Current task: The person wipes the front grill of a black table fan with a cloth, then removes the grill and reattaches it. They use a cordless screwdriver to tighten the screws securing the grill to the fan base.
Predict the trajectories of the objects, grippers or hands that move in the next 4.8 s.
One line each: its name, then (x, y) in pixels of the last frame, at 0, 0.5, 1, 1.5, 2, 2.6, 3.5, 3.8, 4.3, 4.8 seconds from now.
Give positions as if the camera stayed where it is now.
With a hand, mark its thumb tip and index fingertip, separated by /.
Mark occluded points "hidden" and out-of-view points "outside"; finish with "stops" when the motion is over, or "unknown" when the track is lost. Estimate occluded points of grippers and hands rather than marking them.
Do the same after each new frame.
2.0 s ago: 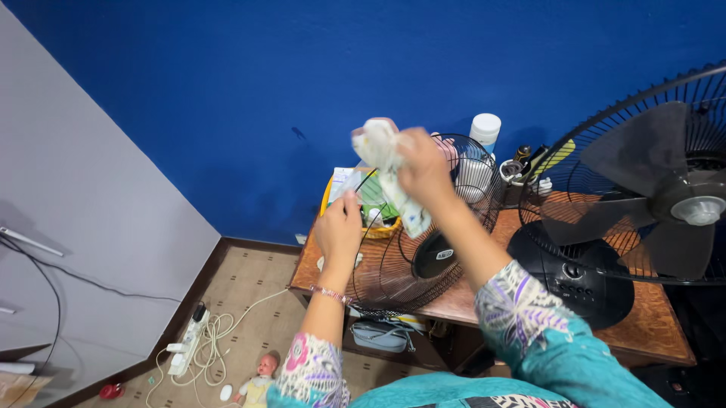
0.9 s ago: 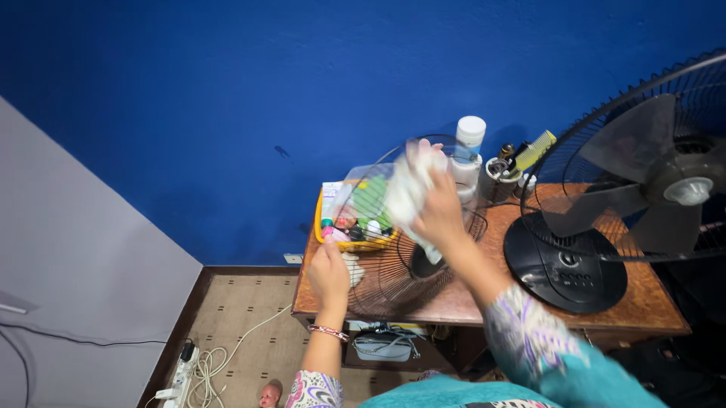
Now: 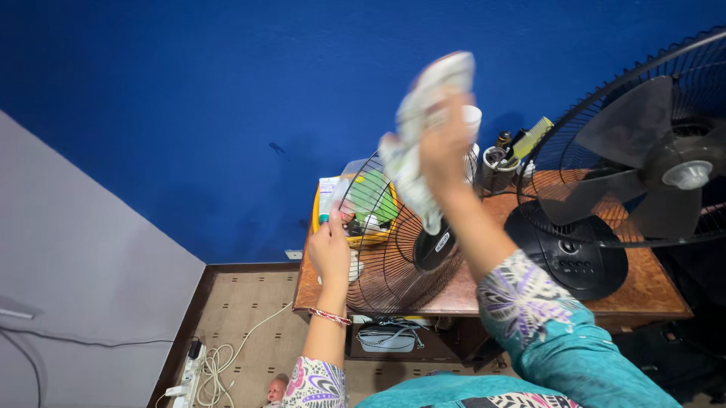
white patterned cloth: (417, 136) (417, 186) (346, 227) (424, 182) (384, 187) (389, 192) (375, 175) (406, 224) (423, 232) (413, 152)
black wire front fan grill: (411, 229) (419, 233) (427, 237) (417, 236) (416, 231) (409, 226) (416, 221) (401, 224) (401, 221) (412, 215)
left hand: (334, 211)/(343, 224) (338, 231)/(345, 248) (344, 243)/(346, 256) (340, 226)/(346, 232) (344, 211)/(349, 220) (332, 222)/(341, 238) (347, 200)/(352, 217) (328, 218)/(337, 235) (329, 223)/(337, 240) (341, 192)/(353, 209)
right hand: (433, 126)/(434, 98) (400, 206)/(428, 163) (385, 233)/(372, 215) (438, 152)/(427, 144) (395, 203)/(388, 180) (405, 206)/(403, 183) (382, 182)/(393, 165) (407, 229)/(412, 195) (420, 228)/(428, 205) (419, 158)/(420, 141)

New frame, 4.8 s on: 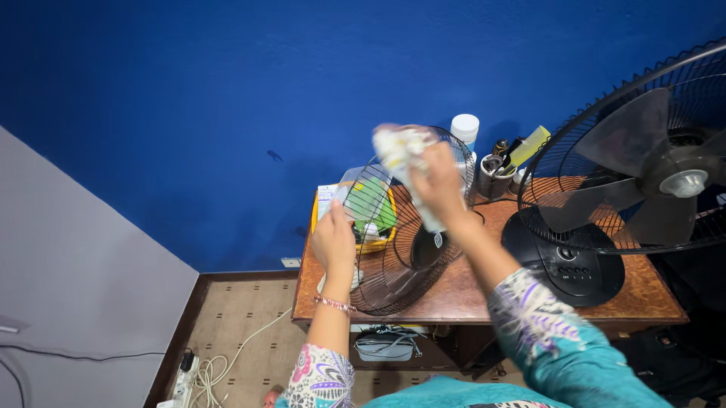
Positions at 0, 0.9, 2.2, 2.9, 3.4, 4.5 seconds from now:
white patterned cloth: (405, 164) (419, 181) (443, 253) (439, 266) stops
black wire front fan grill: (408, 227) (397, 235) (336, 196) (474, 222) (653, 291) (711, 199)
left hand: (336, 206)/(349, 222) (317, 246)/(325, 271) (268, 291)/(287, 268) (344, 256)/(359, 239) (447, 264)/(474, 258) (554, 235)/(524, 210)
right hand: (412, 170)/(412, 153) (422, 173)/(422, 148) (443, 228)/(444, 219) (636, 329)/(587, 306) outside outside

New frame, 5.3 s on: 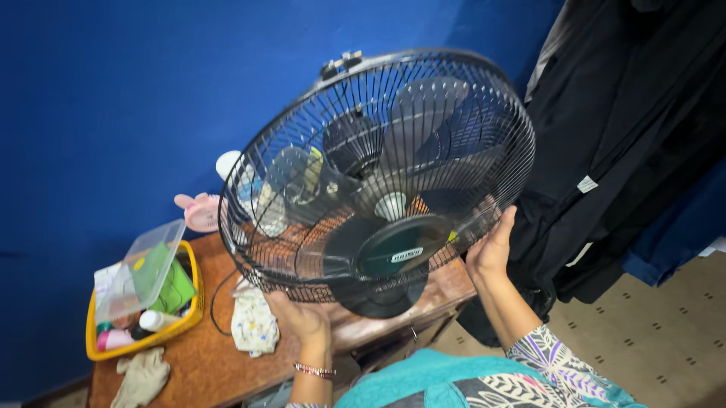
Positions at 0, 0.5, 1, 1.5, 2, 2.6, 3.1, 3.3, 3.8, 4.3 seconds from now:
black wire front fan grill: (386, 198) (389, 185) (387, 188) (388, 188) (393, 196) (498, 309) (488, 335) (484, 332) (468, 324) (437, 329)
left hand: (276, 294)/(268, 270) (274, 291)/(261, 267) (276, 292)/(260, 267) (272, 291)/(256, 265) (269, 310)/(256, 287) (354, 272)/(346, 259) (362, 262)/(364, 256) stops
right hand: (513, 210)/(489, 193) (507, 205)/(497, 201) (506, 205)/(490, 193) (506, 209)/(486, 194) (525, 212)/(492, 213) (530, 239)/(505, 261) (519, 241)/(493, 263) (515, 237)/(489, 261) (493, 221)/(478, 243) (474, 219)/(465, 233)

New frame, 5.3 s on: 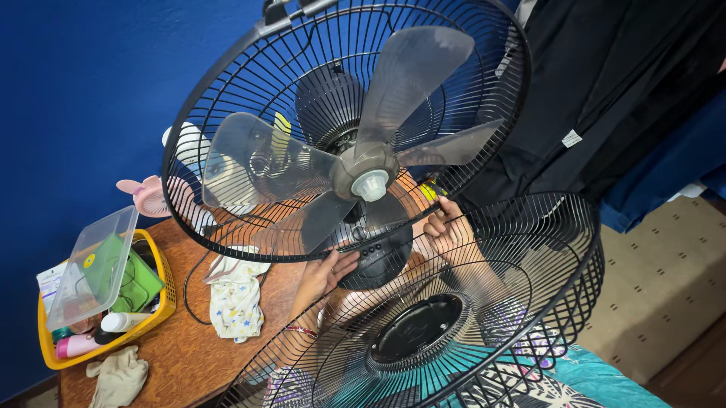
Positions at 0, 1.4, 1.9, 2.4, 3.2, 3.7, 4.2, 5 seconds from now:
black wire front fan grill: (420, 323) (392, 336) (392, 333) (394, 332) (401, 329) (401, 330) (415, 326) (396, 309)
left hand: (333, 250)/(344, 248) (306, 273)/(305, 275) (302, 270)/(306, 270) (288, 272)/(292, 274) (281, 263)/(287, 269) (272, 259)/(278, 269) (275, 256)/(280, 267) (266, 283)/(268, 285)
right hand: (443, 199)/(442, 208) (473, 165)/(477, 163) (472, 168)/(478, 162) (476, 158)/(483, 153) (516, 60)/(515, 31) (416, 13)/outside (403, 55)/(395, 25) (491, 286)/(505, 278)

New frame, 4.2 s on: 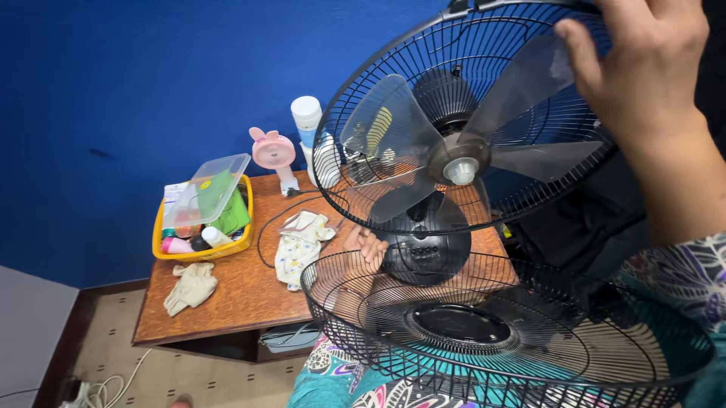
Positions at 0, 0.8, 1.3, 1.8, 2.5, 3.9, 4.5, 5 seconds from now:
black wire front fan grill: (471, 329) (467, 296) (455, 282) (447, 274) (444, 264) (441, 266) (448, 269) (450, 273)
left hand: (359, 227)/(363, 236) (347, 245)/(349, 247) (328, 211)/(326, 205) (336, 211)/(332, 213) (336, 219)/(336, 209) (312, 182)/(308, 171) (321, 142)/(318, 119) (335, 112)/(337, 98)
right hand: (576, 55)/(579, 31) (578, 288)/(591, 288) (479, 273)/(518, 264) (456, 268)/(499, 255) (435, 253)/(480, 244) (425, 260)/(469, 247) stops

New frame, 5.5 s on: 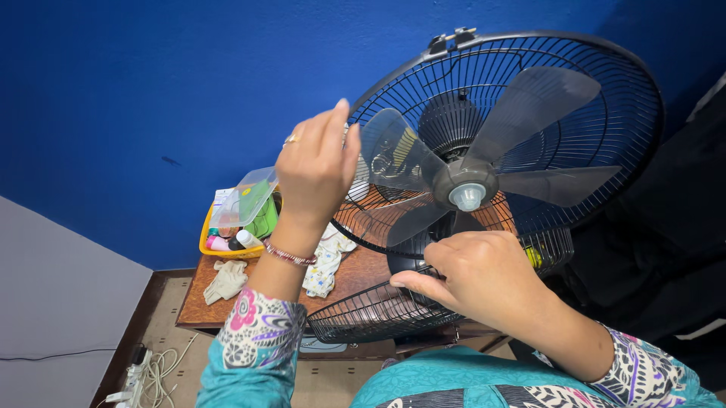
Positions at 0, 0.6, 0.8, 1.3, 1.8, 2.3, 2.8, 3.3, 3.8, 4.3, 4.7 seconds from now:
black wire front fan grill: (429, 299) (432, 299) (431, 298) (435, 296) (437, 294) (440, 296) (445, 270) (442, 260) (440, 248) stops
left hand: (352, 127)/(343, 105) (382, 92)/(380, 75) (408, 83)/(405, 50) (413, 67)/(414, 45) (464, 69)/outside (468, 52)/(484, 23) (398, 238)/(388, 204) (379, 218)/(378, 235) (405, 255)/(399, 254) (410, 273)/(405, 267) (392, 281)/(375, 269)
right hand: (398, 286)/(449, 275) (401, 283)/(450, 271) (400, 283)/(451, 272) (405, 280)/(452, 270) (405, 278)/(452, 269) (411, 276)/(459, 268) (439, 222)/(476, 224) (475, 270)/(490, 272) (474, 262)/(505, 255) (473, 267)/(511, 257) (498, 271)/(566, 249)

